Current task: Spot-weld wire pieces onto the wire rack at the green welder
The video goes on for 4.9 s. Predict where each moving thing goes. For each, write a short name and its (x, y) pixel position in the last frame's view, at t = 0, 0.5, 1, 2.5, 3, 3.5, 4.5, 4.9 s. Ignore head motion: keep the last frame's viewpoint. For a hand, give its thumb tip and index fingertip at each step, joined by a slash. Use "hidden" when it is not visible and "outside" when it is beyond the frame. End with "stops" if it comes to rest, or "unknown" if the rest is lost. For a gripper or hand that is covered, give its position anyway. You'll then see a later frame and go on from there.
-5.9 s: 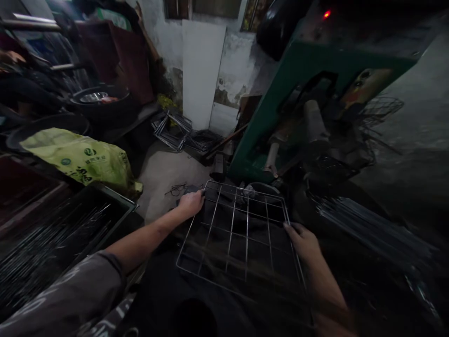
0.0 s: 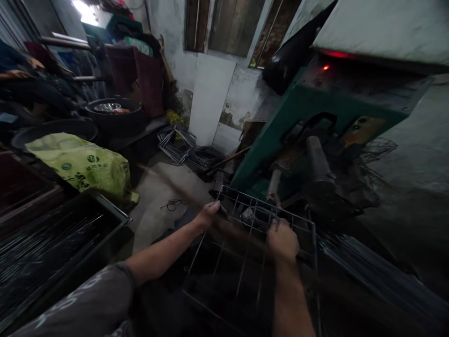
rectangular wire grid rack: (253, 256) (256, 254) (257, 259) (267, 264) (276, 276) (277, 282) (268, 268) (271, 264)
small rectangular wire loop: (264, 217) (265, 217) (267, 217) (287, 225) (291, 227) (292, 238) (269, 220) (271, 218)
left hand: (222, 201)/(223, 211) (224, 202)/(226, 211) (226, 202)/(227, 212) (236, 216)/(245, 224) (243, 217)/(243, 230) (242, 231)/(238, 242) (236, 228)/(236, 242) (240, 226)/(238, 236)

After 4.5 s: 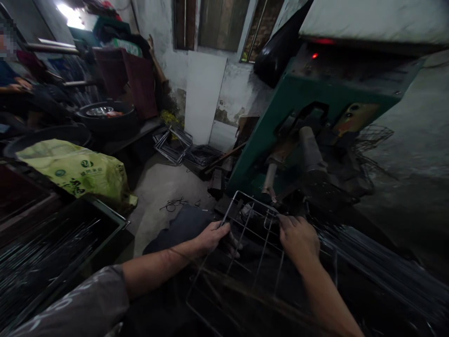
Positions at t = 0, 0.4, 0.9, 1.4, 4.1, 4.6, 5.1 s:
rectangular wire grid rack: (265, 262) (268, 258) (268, 257) (271, 250) (248, 241) (259, 253) (258, 265)
small rectangular wire loop: (265, 214) (267, 212) (267, 211) (268, 206) (256, 199) (260, 202) (266, 216)
left hand: (231, 224)/(232, 238) (235, 221)/(234, 232) (233, 222)/(233, 232) (237, 215)/(236, 225) (211, 226)/(218, 234) (209, 221)/(215, 233) (214, 229)/(222, 242)
right hand: (283, 223)/(279, 217) (289, 220)/(285, 214) (287, 219)/(283, 215) (288, 213)/(285, 210) unknown

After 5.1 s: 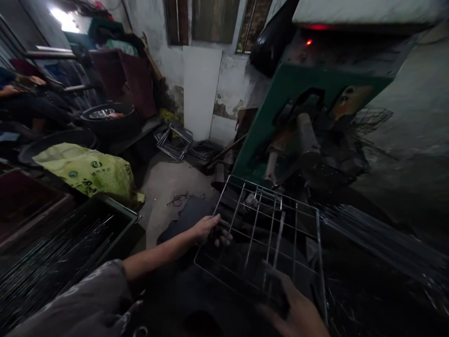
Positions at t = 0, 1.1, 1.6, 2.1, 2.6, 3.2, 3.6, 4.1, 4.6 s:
rectangular wire grid rack: (263, 242) (263, 238) (265, 235) (268, 231) (271, 221) (276, 212) (274, 214) (273, 212) (266, 175)
small rectangular wire loop: (269, 198) (269, 196) (270, 194) (274, 190) (274, 183) (278, 177) (277, 179) (275, 174) (264, 148)
straight wire rod: (278, 242) (262, 234) (264, 230) (265, 227) (268, 218) (272, 211) (272, 212) (271, 209) (273, 180)
left hand: (221, 214)/(229, 225) (221, 215)/(227, 227) (223, 210)/(230, 222) (223, 210)/(230, 221) (228, 201)/(235, 212) (235, 195)/(241, 207) (236, 195)/(241, 207) (235, 193)/(241, 205) (235, 171)/(244, 176)
right hand: (264, 304)/(265, 269) (256, 302)/(246, 265) (255, 292)/(247, 257) (255, 293)/(247, 258) (259, 275)/(255, 244) (267, 264)/(260, 235) (268, 266)/(261, 234) (275, 260)/(276, 233) unknown

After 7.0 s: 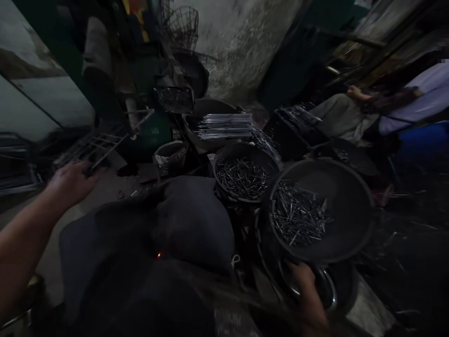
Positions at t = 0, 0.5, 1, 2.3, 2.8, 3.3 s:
rectangular wire grid rack: (105, 142) (112, 191) (138, 175) (125, 166) (122, 161) (119, 163)
left hand: (103, 170)/(95, 172) (79, 218)/(79, 222) (107, 205)/(108, 204) (94, 193)/(96, 194) (94, 186)/(99, 185) (99, 184)/(102, 184)

